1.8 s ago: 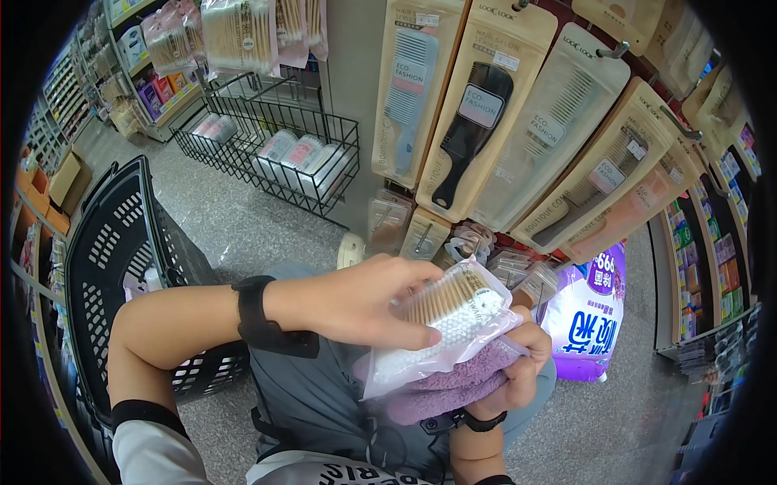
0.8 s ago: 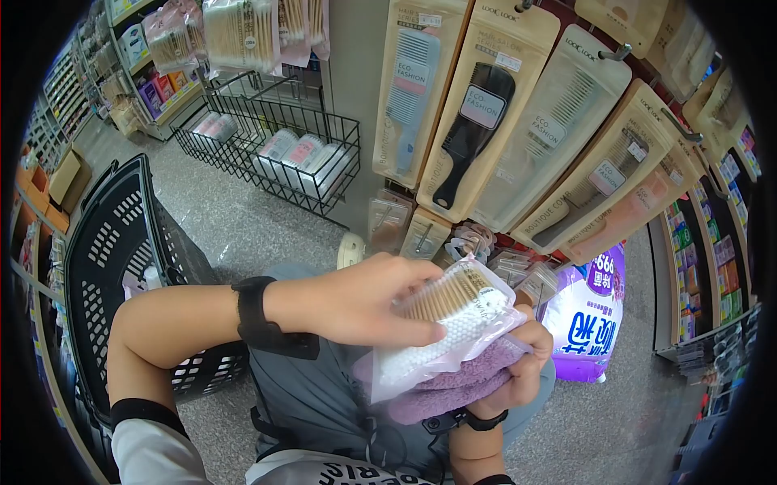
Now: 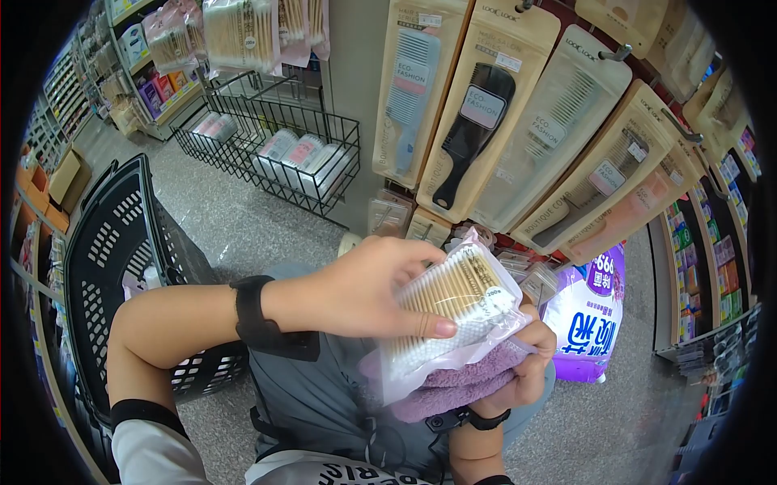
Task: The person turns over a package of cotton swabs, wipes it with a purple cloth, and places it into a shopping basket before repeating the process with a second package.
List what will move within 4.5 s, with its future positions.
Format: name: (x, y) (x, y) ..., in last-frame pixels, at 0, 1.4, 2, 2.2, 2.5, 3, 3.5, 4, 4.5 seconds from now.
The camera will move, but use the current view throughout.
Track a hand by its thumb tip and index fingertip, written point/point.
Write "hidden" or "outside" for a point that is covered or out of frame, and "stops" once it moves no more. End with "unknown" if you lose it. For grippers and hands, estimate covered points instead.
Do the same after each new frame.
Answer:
pink package of cotton swabs: (452, 314) (464, 262) (459, 269) (459, 274) (454, 276) (456, 285) (447, 295) (450, 270) (449, 261)
purple cloth: (459, 384) (492, 361) (435, 374) (431, 374) (432, 378) (428, 380) (421, 383) (431, 374) (435, 370)
left hand: (449, 339)/(453, 267) (456, 283)/(456, 211) (456, 296)/(456, 217) (464, 293)/(465, 236) (457, 282)/(458, 249) (463, 287)/(464, 254) (458, 301)/(459, 262) (456, 268)/(455, 239) (453, 256)/(451, 230)
right hand: (520, 357)/(501, 350) (561, 326)/(539, 314) (461, 325)/(478, 279) (463, 323)/(479, 284) (462, 327)/(477, 288) (478, 320)/(479, 291) (481, 318)/(482, 289) (460, 324)/(463, 300) (447, 331)/(458, 300)

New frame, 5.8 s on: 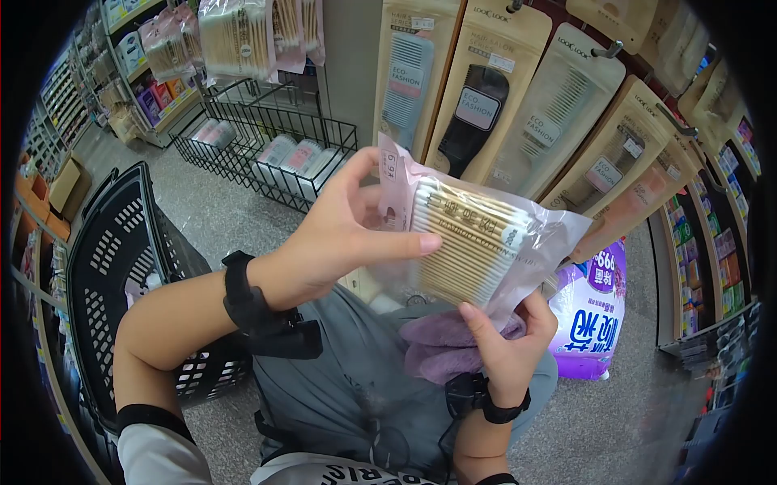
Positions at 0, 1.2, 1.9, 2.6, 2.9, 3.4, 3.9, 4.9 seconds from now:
pink package of cotton swabs: (474, 239) (450, 262) (448, 268) (451, 267) (453, 270) (453, 271) (452, 278) (453, 280)
purple cloth: (443, 344) (443, 351) (442, 352) (440, 352) (440, 354) (437, 357) stops
left hand: (439, 248)/(422, 168) (428, 303)/(437, 242) (425, 305)/(434, 249) (429, 302)/(435, 248) (431, 303)/(436, 252) (432, 306)/(436, 254) (433, 310)/(435, 263) (433, 313)/(435, 266)
right hand: (465, 307)/(490, 285) (455, 320)/(483, 298) (440, 322)/(477, 293) (448, 318)/(478, 291) stops

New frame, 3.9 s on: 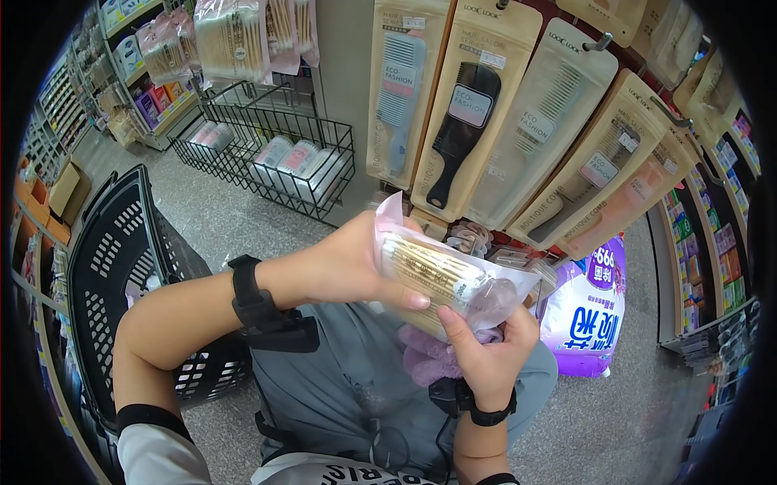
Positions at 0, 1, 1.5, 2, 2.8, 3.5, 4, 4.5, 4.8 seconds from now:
pink package of cotton swabs: (447, 275) (447, 278) (449, 279) (448, 280) (447, 284) (445, 288) (445, 288) (443, 292) (446, 278)
left hand: (427, 307)/(429, 260) (427, 310)/(429, 263) (426, 311)/(431, 267) (424, 314)/(434, 270) (421, 317)/(429, 272) (422, 321)/(426, 274) (420, 321)/(427, 274) (418, 322)/(425, 276) (422, 309)/(429, 260)
right hand: (442, 312)/(471, 287) (445, 313)/(470, 289) (449, 314)/(475, 284) (453, 312)/(473, 291) (457, 310)/(476, 284) (460, 308)/(479, 280) (460, 308)/(483, 277) (460, 305)/(478, 284) (451, 308)/(475, 280)

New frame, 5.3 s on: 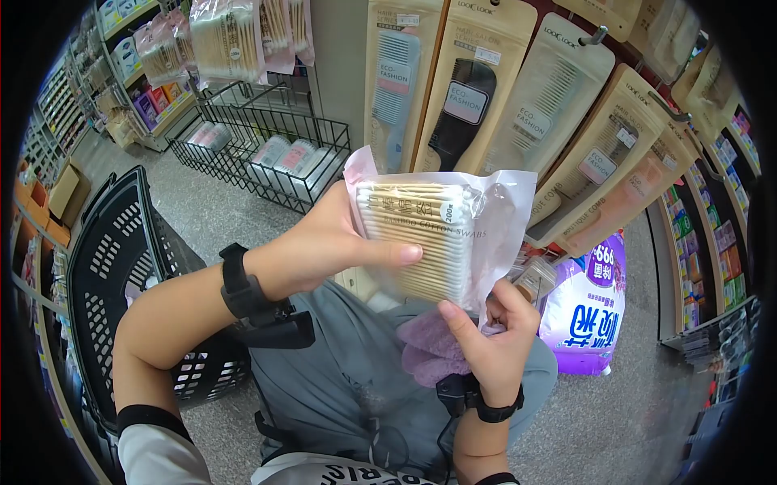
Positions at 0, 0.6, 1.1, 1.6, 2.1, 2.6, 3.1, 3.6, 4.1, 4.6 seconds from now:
pink package of cotton swabs: (435, 234) (434, 236) (434, 240) (435, 242) (441, 260) (443, 269) (457, 254) (430, 258) (425, 259) (422, 260)
purple cloth: (433, 348) (431, 348) (431, 349) (429, 351) (430, 354) (428, 358) (426, 342) (415, 355) stops
left hand: (423, 259)/(432, 195) (426, 259)/(433, 196) (426, 257)/(437, 202) (429, 268)/(439, 208) (429, 287)/(444, 226) (429, 298)/(440, 236) (417, 284)/(401, 229) (421, 322)/(407, 271) (415, 314)/(391, 274) (416, 306)/(391, 278)
right hand: (443, 308)/(470, 290) (443, 307)/(470, 297) (446, 306)/(468, 297) (447, 306)/(469, 282) (447, 308)/(463, 288) (446, 310)/(463, 308) (451, 304)/(477, 289) (428, 316)/(455, 297) (419, 312)/(447, 300) (419, 308)/(446, 299)

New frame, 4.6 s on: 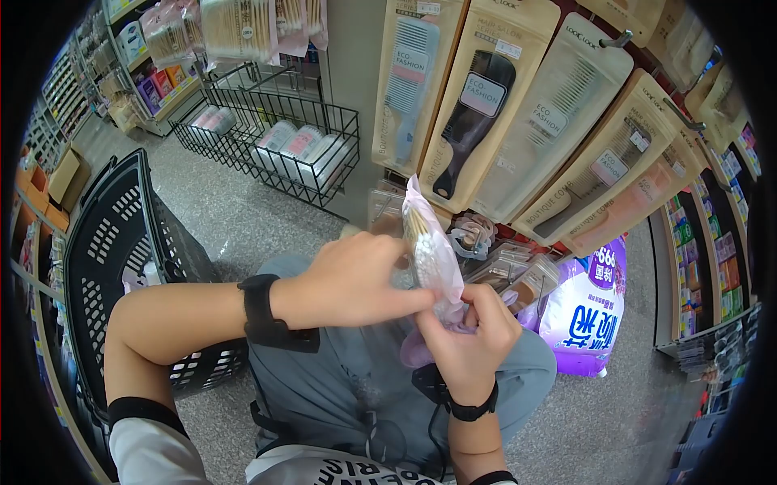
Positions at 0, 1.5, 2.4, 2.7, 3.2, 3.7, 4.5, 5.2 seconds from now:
left hand: (425, 299)/(400, 270) (402, 325)/(393, 306) (425, 292)/(390, 298) (429, 290)/(386, 296) (423, 287)/(389, 293) (423, 299)/(399, 294) (423, 296)/(388, 297) (421, 308)/(395, 298)

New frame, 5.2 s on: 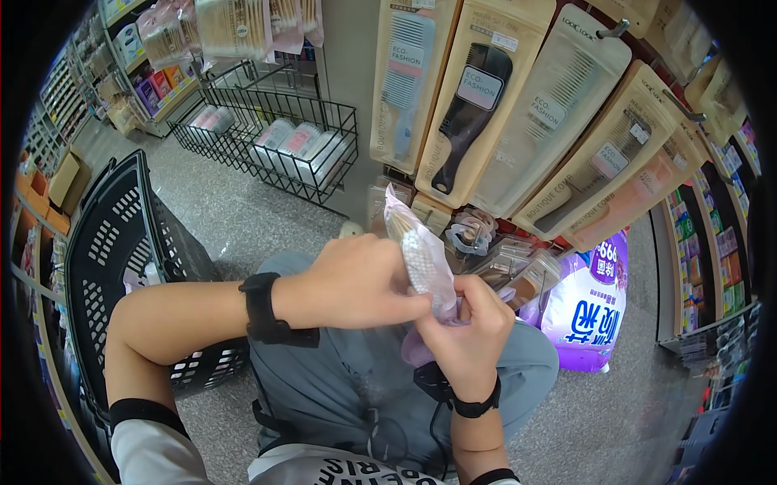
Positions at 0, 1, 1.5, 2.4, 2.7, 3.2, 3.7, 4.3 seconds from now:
pink package of cotton swabs: (421, 255) (420, 257) (420, 257) (427, 255) (430, 252) (430, 248) (438, 247) (429, 263)
left hand: (420, 304)/(394, 294) (424, 308)/(398, 291) (415, 307)/(398, 290) (432, 305)/(412, 297) (431, 302)/(407, 298) (424, 280)/(398, 285) (428, 270)/(409, 275) (410, 282)/(436, 234)

